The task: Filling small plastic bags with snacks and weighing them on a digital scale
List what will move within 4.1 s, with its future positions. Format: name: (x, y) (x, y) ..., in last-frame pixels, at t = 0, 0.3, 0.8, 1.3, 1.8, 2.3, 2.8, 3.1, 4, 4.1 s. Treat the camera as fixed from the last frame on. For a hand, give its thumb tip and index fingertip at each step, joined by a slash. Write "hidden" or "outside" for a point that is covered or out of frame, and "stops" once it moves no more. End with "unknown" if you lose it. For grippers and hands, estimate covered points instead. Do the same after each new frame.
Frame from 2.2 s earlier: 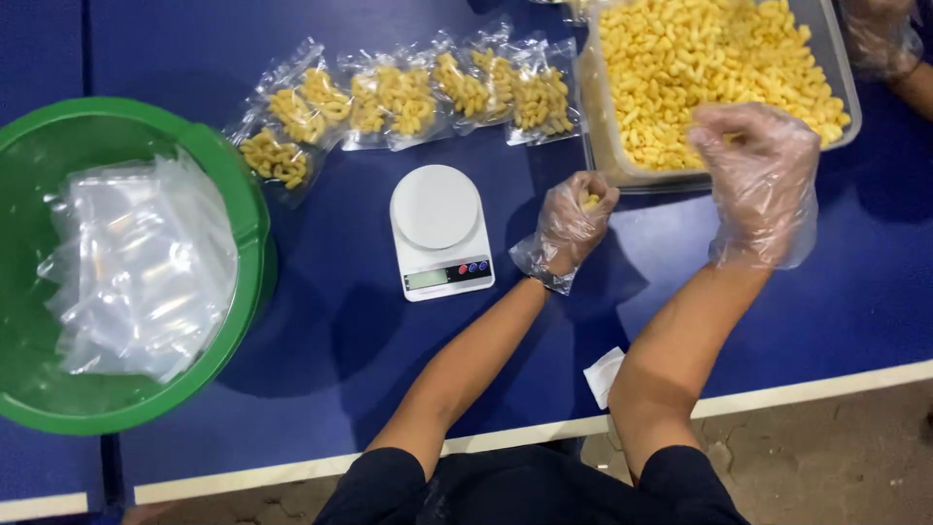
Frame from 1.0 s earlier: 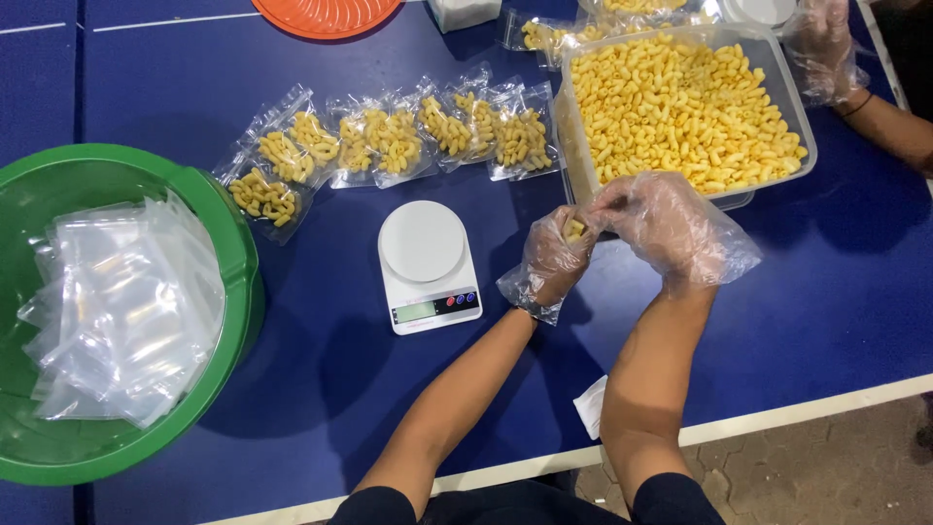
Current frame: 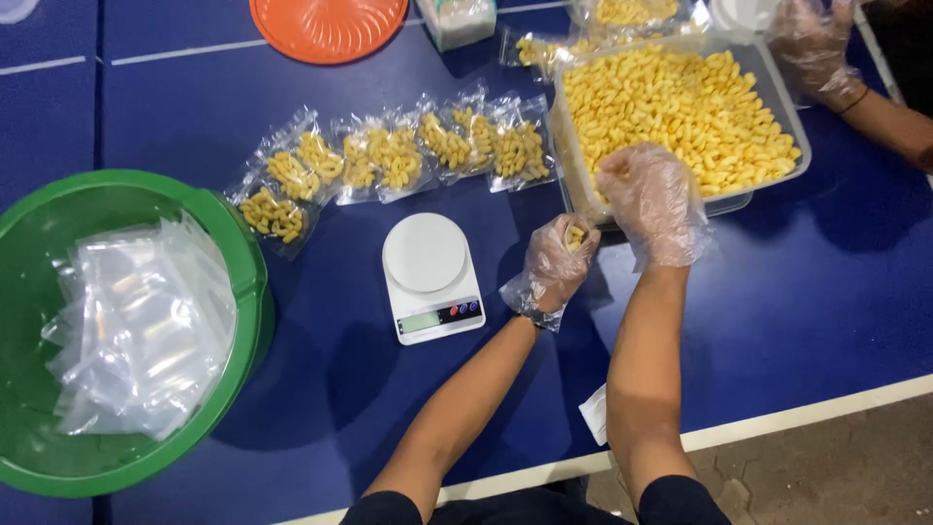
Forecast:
right hand: (595, 176)/(606, 169) (597, 173)/(603, 165) (599, 173)/(614, 168) (618, 173)/(623, 164) (614, 178)/(617, 168) (633, 157)/(632, 155) (650, 159)/(635, 154) (649, 159)/(639, 156) (656, 156)/(656, 155) (645, 163)/(654, 159)

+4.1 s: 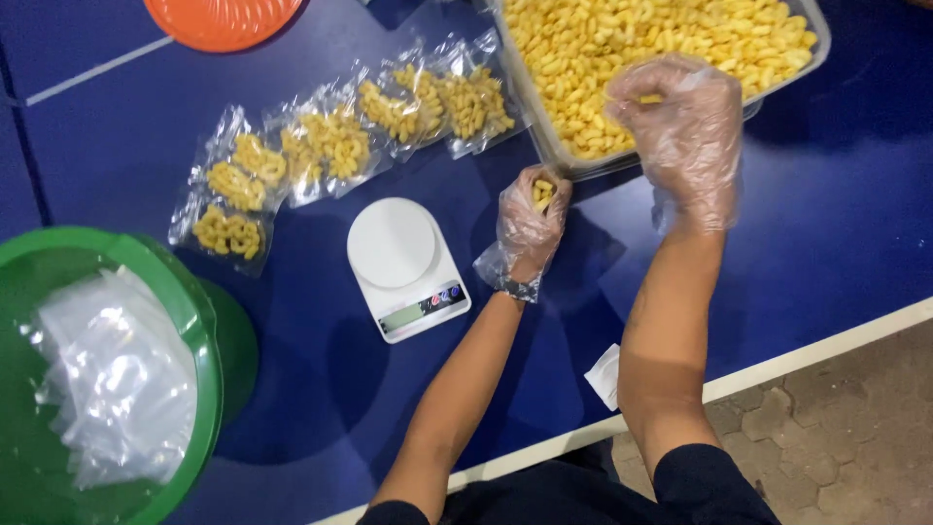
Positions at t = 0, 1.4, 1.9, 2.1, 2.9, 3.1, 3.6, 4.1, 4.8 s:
left hand: (568, 180)/(555, 179) (570, 189)/(555, 186) (568, 184)/(554, 184) (565, 182)/(555, 185) (567, 186)/(555, 191) (562, 178)/(552, 190) (567, 189)/(557, 191) (565, 199)/(555, 179) (451, 404)/(413, 355)
right hand: (608, 103)/(615, 97) (555, 194)/(549, 186) (558, 199)/(553, 193) (555, 195)/(548, 188) (557, 173)/(544, 158) (542, 170)/(532, 158) (540, 181)/(526, 168) (536, 226)/(544, 191) (468, 448)/(446, 400)

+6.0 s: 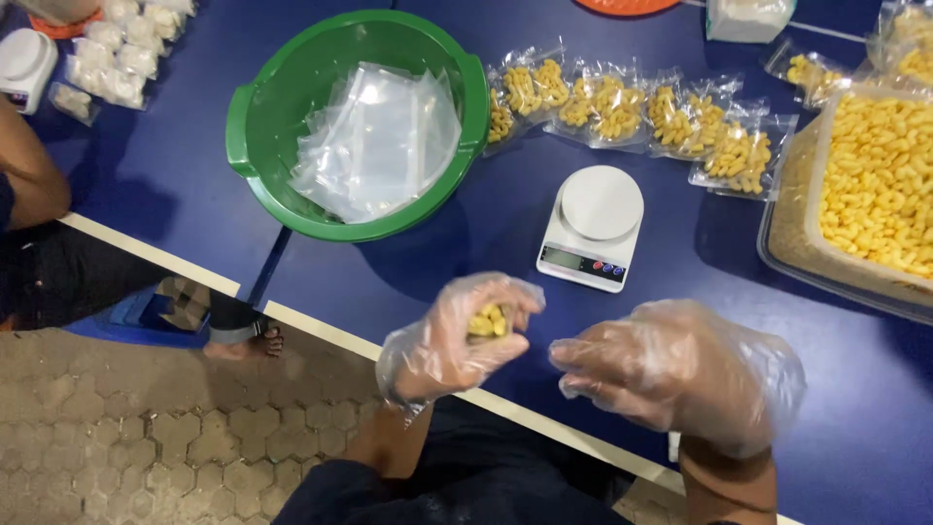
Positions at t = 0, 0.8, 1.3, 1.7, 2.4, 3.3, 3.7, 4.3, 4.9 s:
small clear bag of yellow snacks: (488, 322) (508, 321) (382, 312) (464, 311) (509, 337) (626, 189) stops
left hand: (525, 341)/(535, 311) (555, 365)/(604, 296) (567, 309)/(620, 235) (496, 309)/(538, 255) (537, 300)/(551, 302) (515, 339)/(516, 302) (606, 319)/(605, 259) (600, 322)/(599, 263) (459, 346)/(453, 311)
right hand: (572, 386)/(551, 346) (516, 373)/(458, 370) (473, 382)/(466, 371) (539, 370)/(550, 349) (510, 324)/(523, 316) (664, 173)/(669, 193) stops

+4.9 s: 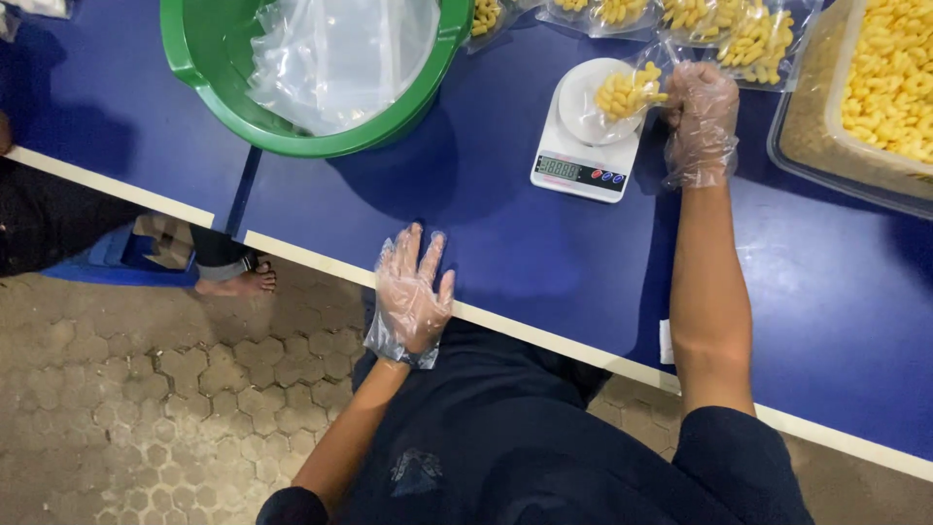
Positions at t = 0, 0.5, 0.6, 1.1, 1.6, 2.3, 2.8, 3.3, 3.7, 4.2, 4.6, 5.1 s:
small clear bag of yellow snacks: (628, 93) (628, 97) (628, 93) (621, 98) (613, 88) (613, 88) (613, 88) (615, 92) (641, 112) (588, 141) (654, 145) (721, 155)
left hand: (450, 271)/(441, 235) (446, 263)/(451, 238) (445, 260)/(453, 236) (444, 254)/(455, 236) (443, 252)/(452, 238) (441, 251)/(450, 238) (443, 259)/(454, 245) (446, 259)/(457, 251) stops
right hand: (674, 70)/(682, 91) (673, 66)/(672, 80) (672, 68)/(672, 82) (666, 73)/(662, 87) (710, 35)/(668, 66) (694, 39)/(662, 81) (679, 62)/(662, 98) (668, 60)/(663, 93) (690, 55)/(681, 87) (625, 102)/(626, 113) (707, 117)/(711, 111) (781, 164)/(800, 173)

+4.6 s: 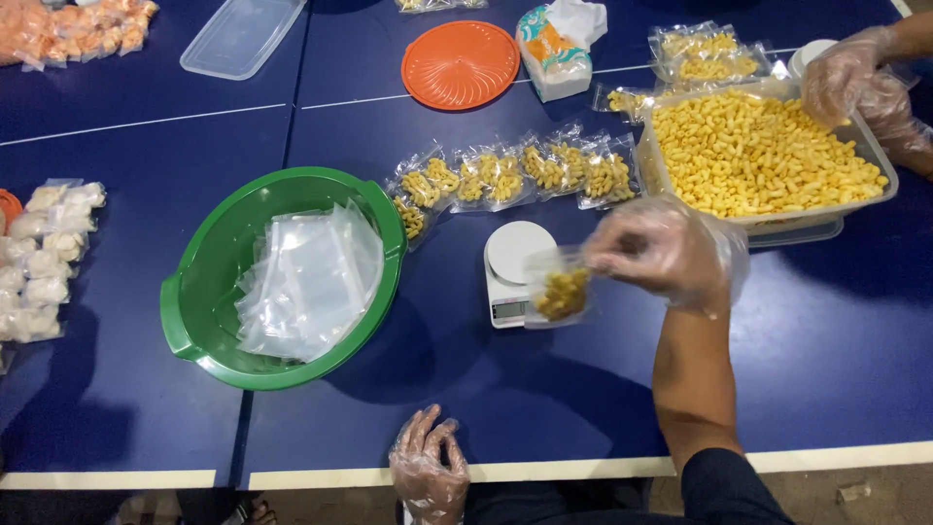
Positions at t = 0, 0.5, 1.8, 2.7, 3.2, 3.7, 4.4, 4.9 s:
small clear bag of yellow snacks: (561, 290) (602, 288) (565, 334) (465, 382) (473, 373) (476, 233) hidden hidden
left hand: (445, 432)/(455, 424) (443, 431)/(454, 422) (445, 436)/(449, 424) (449, 411)/(447, 408) (453, 395)/(455, 401) (463, 255)/(460, 264) (446, 188)/(441, 185) (455, 192)/(445, 195)
right hand: (584, 263)/(587, 255) (639, 282)/(658, 279) (597, 310)/(611, 304) (454, 350)/(466, 348) (480, 317)/(472, 349) (486, 373)/(492, 387) (485, 372)/(502, 379) (489, 370)/(503, 374)

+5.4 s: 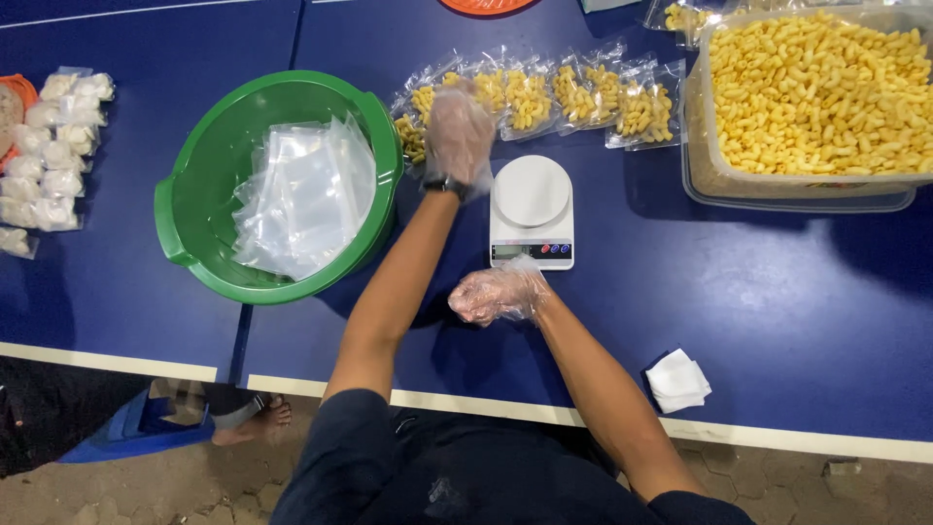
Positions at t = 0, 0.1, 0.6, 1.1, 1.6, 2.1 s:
left hand: (490, 124)/(478, 108) (511, 120)/(494, 105) (470, 261)/(468, 226) (431, 299)/(442, 285) (350, 338)/(375, 331) (270, 389)/(290, 392)
right hand: (455, 309)/(467, 320) (453, 311)/(468, 321) (463, 320)/(469, 321) (463, 330)/(479, 333) (587, 334)/(582, 353) (392, 419)/(403, 423)

